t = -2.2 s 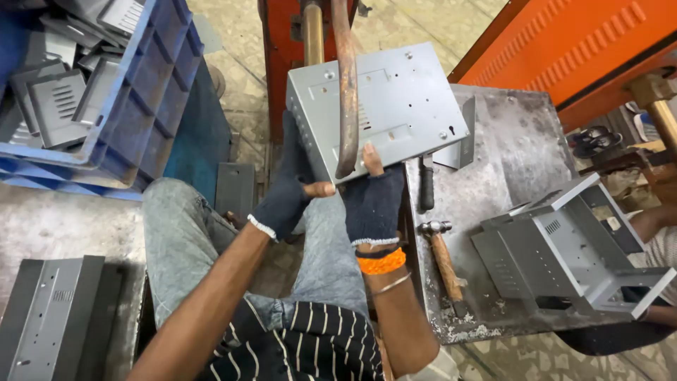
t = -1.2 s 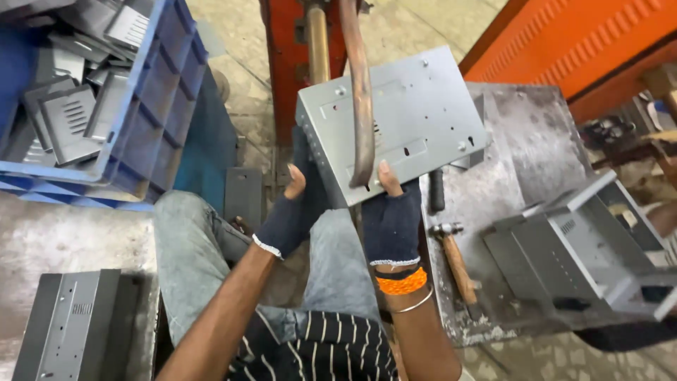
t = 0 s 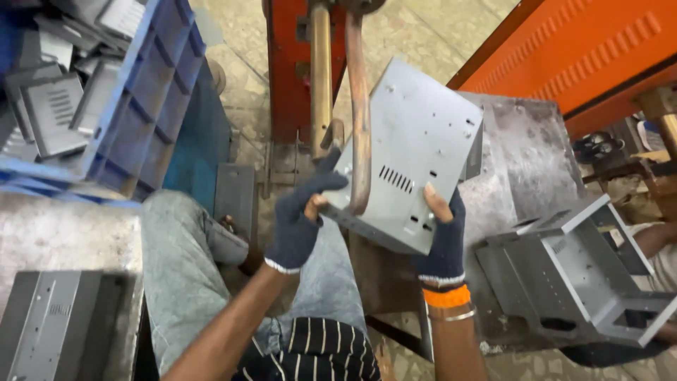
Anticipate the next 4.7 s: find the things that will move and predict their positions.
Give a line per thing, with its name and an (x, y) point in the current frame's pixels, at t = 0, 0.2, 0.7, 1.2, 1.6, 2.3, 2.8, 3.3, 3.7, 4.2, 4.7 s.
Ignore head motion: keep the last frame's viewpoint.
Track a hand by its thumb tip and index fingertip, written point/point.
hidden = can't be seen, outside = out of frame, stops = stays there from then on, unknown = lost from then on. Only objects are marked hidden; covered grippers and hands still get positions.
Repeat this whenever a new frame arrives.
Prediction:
gray sheet-metal housing with louvered end: (404, 157) (401, 158) (369, 117) (369, 124) (355, 129) (337, 125) (403, 148) (388, 203) (404, 279) (406, 252) (418, 221)
ball-peen hammer with wooden handle: (453, 280) (453, 280) (453, 280) (453, 280) (453, 280) (453, 280) (453, 280) (453, 280) (514, 287) outside (598, 370)
left hand: (319, 191)/(338, 183) (324, 191)/(340, 180) (361, 197)/(329, 151) (330, 203)/(308, 155) (298, 207)/(291, 159) (272, 186)/(266, 164) (348, 214)/(326, 181) (366, 261)/(365, 251) (400, 245)/(404, 247) (406, 222)/(406, 228) (412, 189)/(417, 190)
right hand: (430, 190)/(424, 161) (430, 186)/(423, 157) (411, 126)/(397, 118) (410, 139)/(397, 127) (394, 152)/(385, 137) (389, 153)/(372, 140) (445, 172)/(429, 157) (391, 219)/(388, 209) (449, 264)/(460, 263) (482, 271)/(479, 259) (482, 331)/(481, 316)

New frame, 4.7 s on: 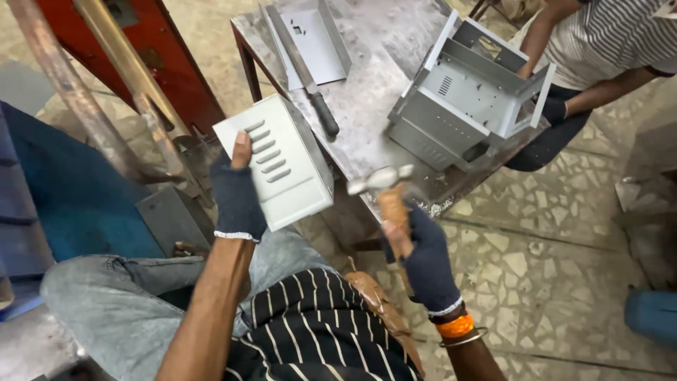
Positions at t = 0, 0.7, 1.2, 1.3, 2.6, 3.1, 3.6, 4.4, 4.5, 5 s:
gray sheet-metal housing with louvered end: (277, 161) (283, 211) (220, 186) (218, 158) (218, 121) (222, 136) (189, 240) (70, 177) (66, 177) (90, 184)
ball-peen hammer with wooden handle: (394, 214) (374, 168) (368, 183) stops
left hand: (242, 135)/(259, 132) (244, 186)/(261, 192) (157, 203)/(131, 170) (165, 186)/(117, 141) (126, 166)/(103, 110) (85, 181)/(131, 138) (82, 273)/(124, 233) (111, 153)/(99, 175) (110, 156)/(98, 175) (118, 162)/(102, 176)
right hand: (387, 222)/(386, 208) (375, 179)/(369, 157) (197, 152)/(229, 160) (188, 128)/(218, 138) (174, 101)/(206, 112) (178, 125)/(210, 134) (230, 197)/(248, 212) (151, 187)/(156, 120) (157, 190)/(166, 126) (175, 171)/(175, 124)

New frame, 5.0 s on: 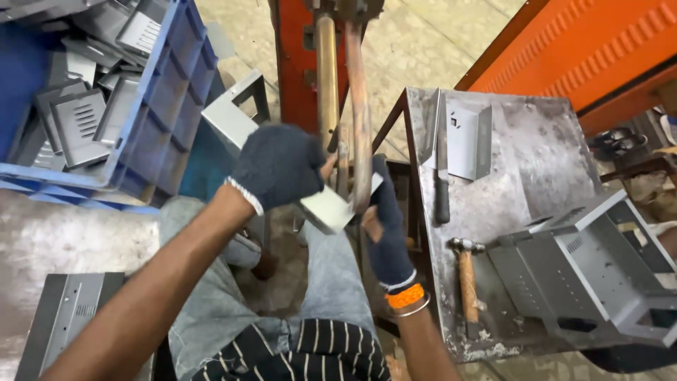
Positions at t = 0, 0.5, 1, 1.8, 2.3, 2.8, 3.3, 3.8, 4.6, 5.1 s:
gray sheet-metal housing with louvered end: (288, 164) (302, 144) (285, 173) (247, 248) (221, 291) (348, 295) outside (656, 245) stops
flat metal file with black handle: (441, 157) (441, 157) (441, 157) (441, 157) (441, 157) (441, 157) (441, 157) (441, 157) (358, 199) (355, 222)
left hand: (327, 165)/(307, 166) (341, 145)/(324, 146) (317, 172)/(289, 185) (233, 360)/(222, 366) unknown
right hand: (371, 199)/(377, 158) (413, 175)/(371, 146) (421, 194)/(390, 175) (409, 270)/(425, 234) (399, 229)/(302, 235) (471, 305)/(446, 295) (611, 257)/(655, 267) (471, 194)/(486, 181) (381, 292)/(368, 228) (362, 276)/(347, 291)

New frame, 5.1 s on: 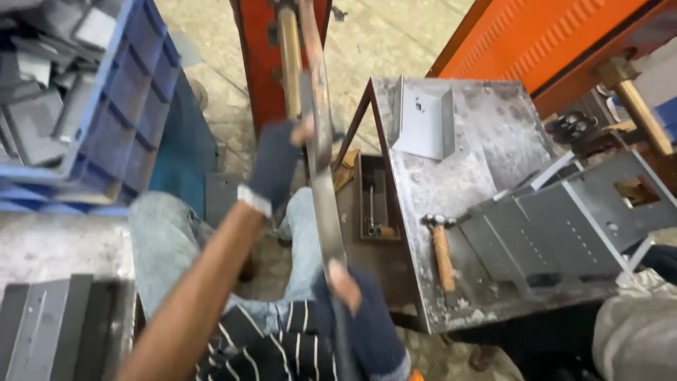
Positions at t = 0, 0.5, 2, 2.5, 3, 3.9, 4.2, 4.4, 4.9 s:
flat metal file with black handle: (327, 217) (321, 217) (408, 170) (377, 172) stops
gray perforated sheet-metal chassis: (44, 328) (44, 328) (44, 328) outside (109, 184) (333, 103) (457, 153) (394, 170) (360, 192)
small gray louvered panel: (74, 108) (74, 108) (74, 108) (74, 108) (74, 108) outside (150, 203) (210, 204) (280, 216)
left hand: (311, 120)/(330, 130) (309, 135)/(322, 146) unknown
right hand: (337, 270)/(325, 287) (335, 279)/(324, 303) (409, 191)/(413, 186) (141, 316)/(113, 287) (151, 220)/(185, 194) (310, 195)/(322, 162) (444, 185)/(432, 163) (404, 191)/(386, 178) (345, 231)/(360, 212)

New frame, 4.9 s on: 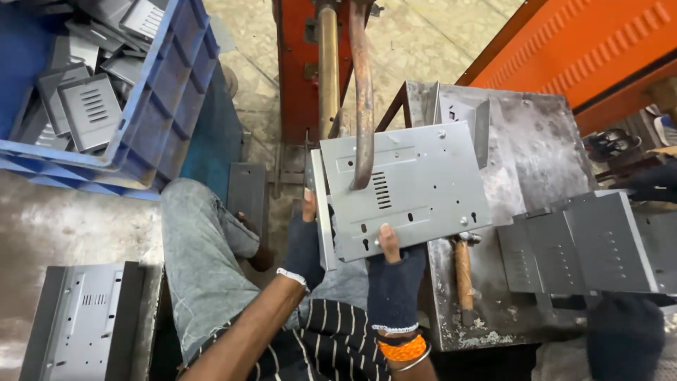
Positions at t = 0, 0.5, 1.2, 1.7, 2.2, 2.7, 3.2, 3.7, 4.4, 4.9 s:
gray perforated sheet-metal chassis: (404, 190) (408, 193) (406, 134) (410, 127) (414, 131) (405, 161) (416, 148) (407, 148) (390, 125) (366, 124)
small gray louvered panel: (322, 208) (325, 208) (336, 147) (338, 138) (337, 151) (372, 216) (372, 215) (383, 217) (382, 204) (348, 199)
left hand: (306, 192)/(327, 213) (318, 189)/(343, 195) (360, 216)/(317, 129) (361, 207)/(320, 121) (314, 167)/(331, 139) (332, 175)/(344, 143) (335, 174)/(350, 168) (336, 185)/(350, 174) (334, 198)/(324, 159) (305, 191)/(298, 155)
right hand: (386, 231)/(401, 212) (391, 241)/(406, 222) (403, 178)/(392, 169) (397, 171)/(392, 168) (405, 177)/(415, 156) (447, 178)/(429, 159) (436, 179)/(433, 158) (440, 165)/(430, 141) (428, 137)/(415, 118) (404, 143)/(394, 125)

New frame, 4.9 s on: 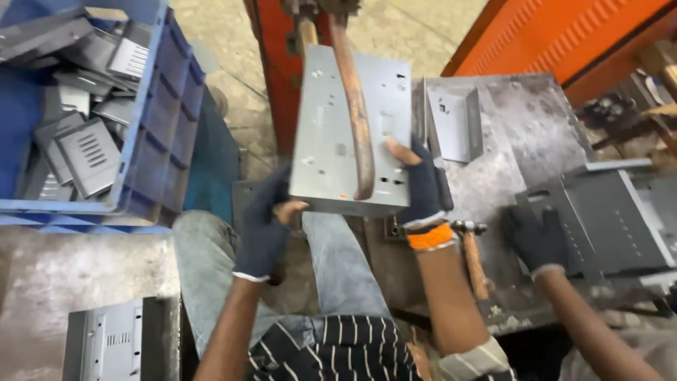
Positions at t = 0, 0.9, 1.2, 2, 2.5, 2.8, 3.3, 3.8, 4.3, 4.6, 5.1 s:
ball-peen hammer with wooden handle: (474, 265) (474, 265) (474, 265) (474, 265) (474, 265) (474, 265) (474, 265) (484, 254) (401, 333) (454, 285) (496, 268)
gray perforated sheet-metal chassis: (351, 129) (364, 163) (384, 189) (408, 181) (395, 165) (401, 174) (381, 275) (412, 233) (408, 233) (407, 232) (286, 177)
small gray louvered panel: (344, 206) (331, 210) (336, 191) (338, 195) (329, 186) (336, 191) (379, 267) (411, 220) (404, 210) (407, 217) (369, 208)
left hand: (300, 206)/(288, 172) (323, 199)/(295, 180) (346, 188)/(329, 143) (352, 206)/(332, 150) (297, 172)/(324, 139) (295, 176)/(333, 150) (318, 254)/(331, 263) (351, 214)/(358, 232) (345, 215)/(355, 227) (348, 212)/(349, 239) (347, 172)/(331, 187)
right hand: (388, 148)/(377, 130) (399, 186)/(423, 167) (375, 163)/(381, 176) (376, 171)/(387, 185) (372, 167)/(380, 172) (372, 171)/(385, 181) (438, 259)/(435, 249) (472, 239)/(475, 240) (371, 323)/(381, 305) (428, 270)/(435, 264) (411, 205)/(421, 178)

